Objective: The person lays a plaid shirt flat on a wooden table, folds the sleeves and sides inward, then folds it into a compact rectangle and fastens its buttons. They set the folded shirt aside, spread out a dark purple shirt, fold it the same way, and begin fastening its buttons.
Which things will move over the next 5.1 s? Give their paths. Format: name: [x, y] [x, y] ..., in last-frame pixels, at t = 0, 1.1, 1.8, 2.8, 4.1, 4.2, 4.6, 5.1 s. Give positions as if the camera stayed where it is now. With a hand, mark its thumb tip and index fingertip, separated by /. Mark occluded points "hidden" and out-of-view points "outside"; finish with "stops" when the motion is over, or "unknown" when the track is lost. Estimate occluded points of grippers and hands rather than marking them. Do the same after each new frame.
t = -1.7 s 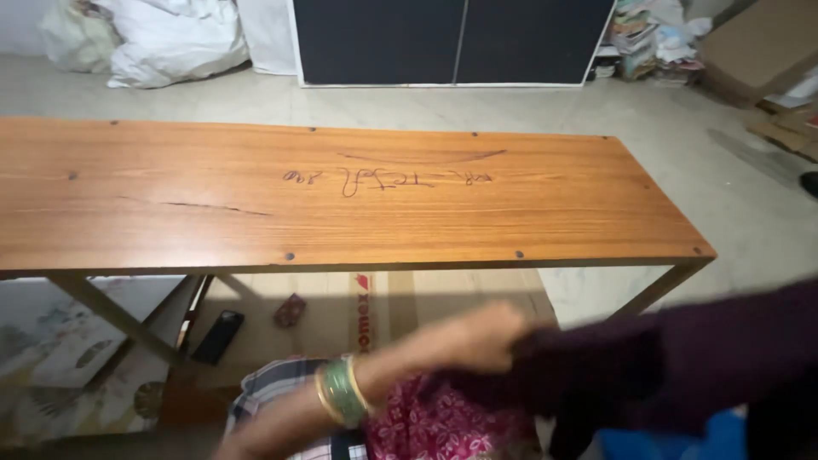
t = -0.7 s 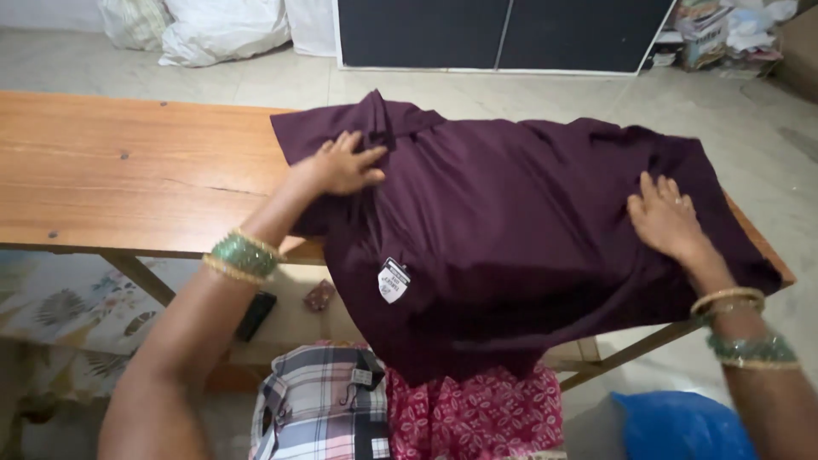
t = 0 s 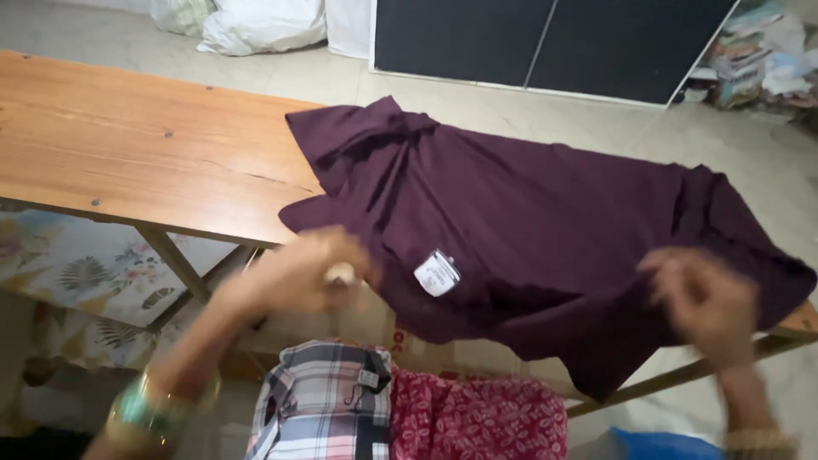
dark purple button-up shirt: [530, 236] [515, 243] [464, 226] [444, 245] [457, 237] [457, 237] [451, 243] [452, 243]
left hand: [349, 297]/[372, 280] [322, 218]/[318, 201] [327, 158]/[330, 127] [428, 107]/[432, 70] [462, 160]/[449, 128] [456, 155]/[448, 123] [328, 124]/[311, 123] [340, 148]/[325, 139]
right hand: [655, 271]/[648, 266] [663, 240]/[669, 243] [501, 147]/[515, 118] [558, 220]/[579, 197] [537, 166]/[553, 181] [533, 171]/[546, 183] [538, 125]/[536, 134] [511, 154]/[514, 162]

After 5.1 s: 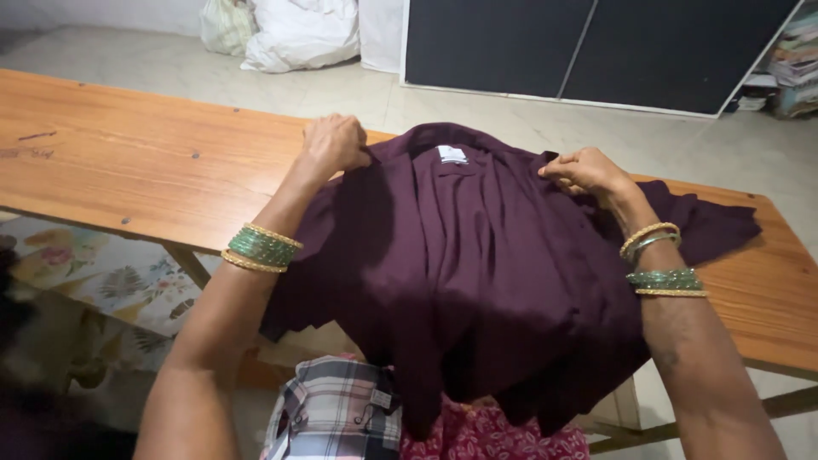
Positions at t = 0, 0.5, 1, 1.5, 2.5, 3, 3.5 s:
left hand: [368, 166]/[354, 156] [501, 182]/[507, 178] [473, 182]/[486, 170] [468, 144]/[451, 135] [504, 185]/[505, 180] [520, 35]/[517, 37] [514, 163]/[511, 158]
right hand: [543, 171]/[546, 179] [538, 176]/[544, 184] [544, 169]/[551, 180] [537, 167]/[539, 178] [526, 170]/[527, 179] [546, 141]/[544, 152] [520, 160]/[524, 160]

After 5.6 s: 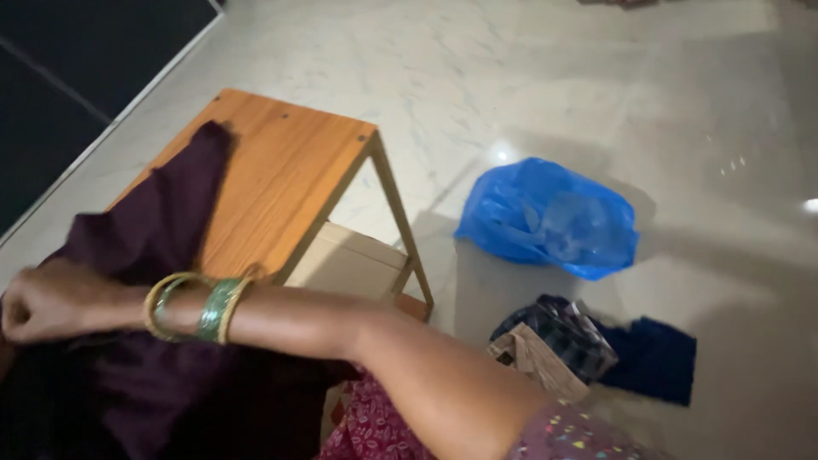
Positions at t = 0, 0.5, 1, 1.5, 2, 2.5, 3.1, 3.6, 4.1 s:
dark purple button-up shirt: [115, 307] [171, 391] [177, 383] [195, 374] [185, 381] [186, 373] [159, 379] [115, 427] [163, 393]
right hand: [14, 332]/[26, 327] [22, 311]/[34, 311] [49, 304]/[51, 300] [71, 269]/[88, 270] [158, 300]/[142, 258] [91, 249]/[106, 238] [194, 228]/[180, 211] [77, 276]/[103, 272] [127, 285]/[117, 279]

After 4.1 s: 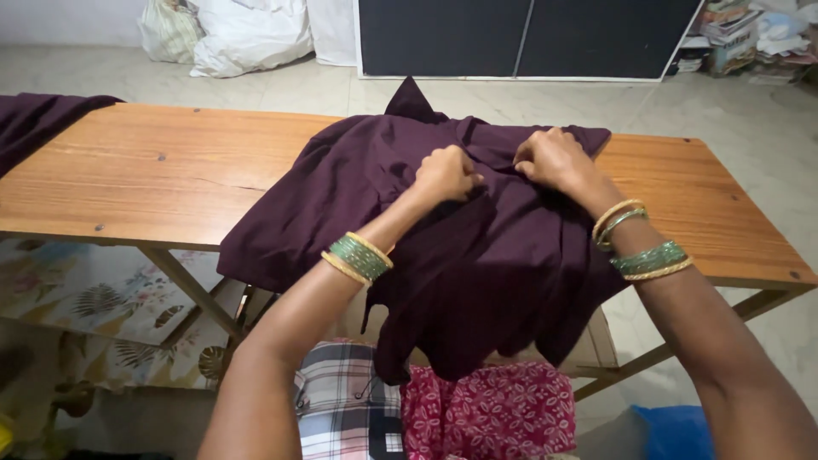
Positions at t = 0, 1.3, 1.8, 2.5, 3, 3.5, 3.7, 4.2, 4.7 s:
dark purple button-up shirt: [454, 230] [446, 221] [452, 202] [442, 214] [452, 212] [452, 210] [449, 213] [445, 207] [464, 217]
left hand: [482, 180]/[474, 176] [471, 173]/[470, 170] [460, 165]/[459, 159] [459, 160]/[457, 149] [474, 157]/[470, 149] [471, 149]/[456, 144] [474, 145]/[464, 138] [395, 187]/[364, 156] [408, 141]/[391, 124]
right hand: [522, 166]/[518, 156] [480, 168]/[486, 159] [465, 159]/[476, 151] [475, 160]/[469, 157] [479, 168]/[483, 162] [483, 153]/[482, 154] [486, 149]/[484, 149] [570, 220]/[568, 191] [618, 176]/[614, 163]

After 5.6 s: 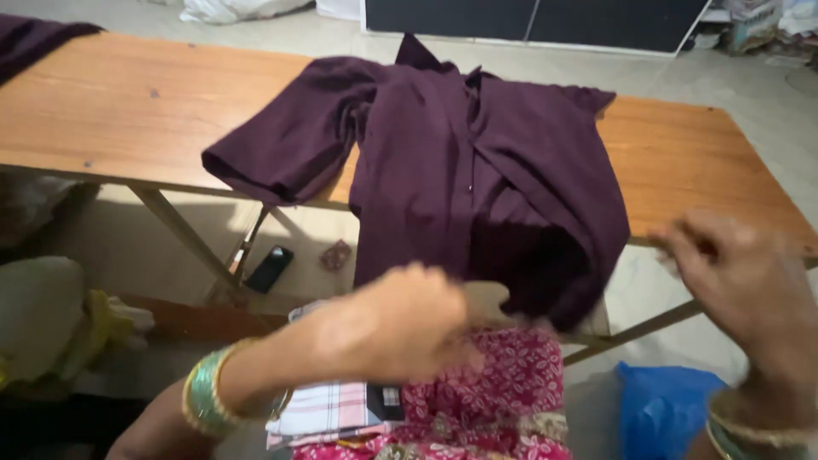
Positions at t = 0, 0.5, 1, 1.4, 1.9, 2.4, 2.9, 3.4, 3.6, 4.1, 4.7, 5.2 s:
dark purple button-up shirt: [473, 185] [471, 197] [466, 187] [469, 190] [468, 190] [471, 187] [469, 189] [470, 181] [469, 193] [473, 173] [481, 186] [485, 198]
left hand: [468, 345]/[445, 305] [463, 192]/[461, 183] [469, 173]/[471, 173] [474, 175]/[477, 175] [473, 177]/[475, 180] [473, 177]/[474, 178] [475, 164]/[470, 163] [468, 158]/[453, 144] [467, 171]/[457, 153] [404, 150]/[399, 119] [474, 256]/[463, 225] [456, 263]/[453, 254]
right hand: [643, 244]/[650, 242] [502, 178]/[511, 165] [513, 159]/[518, 157] [498, 174]/[500, 173] [492, 175]/[499, 172] [493, 178]/[489, 179] [478, 175]/[482, 170] [479, 165]/[477, 164] [497, 162]/[499, 161] [534, 160]/[548, 135] [503, 245]/[522, 231] [515, 257]/[521, 247]

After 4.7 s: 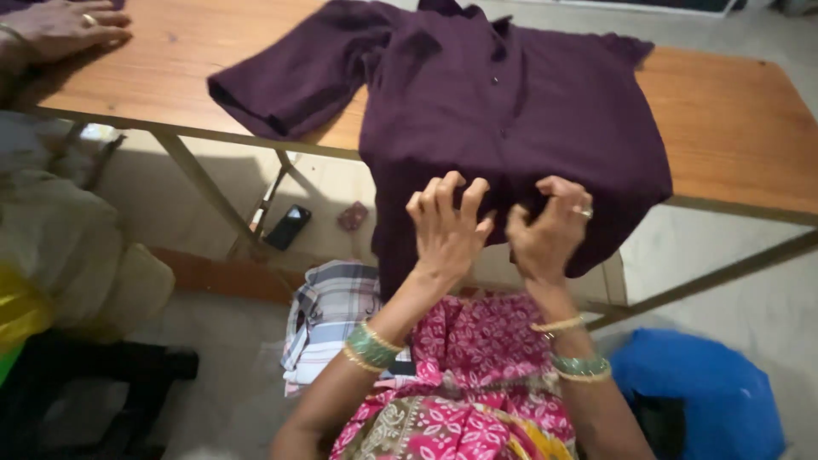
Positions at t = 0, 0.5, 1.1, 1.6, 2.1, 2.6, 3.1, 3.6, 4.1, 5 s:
dark purple button-up shirt: [501, 141] [504, 153] [507, 153] [500, 150] [497, 151] [505, 135] [484, 151] [488, 138] [520, 147] [535, 139]
left hand: [490, 215]/[480, 181] [471, 220]/[469, 210] [488, 231]/[492, 222] [488, 227]/[490, 220] [488, 231]/[488, 222] [493, 221]/[485, 221] [474, 222]/[464, 218] [482, 233]/[476, 223] unknown
right hand: [521, 205]/[541, 190] [532, 215]/[539, 205] [507, 236]/[516, 225] [502, 236]/[511, 225] [506, 234]/[504, 228] [509, 230]/[516, 220] [514, 236]/[513, 229] [504, 247]/[514, 232] [468, 223]/[472, 202] [517, 284]/[525, 280]

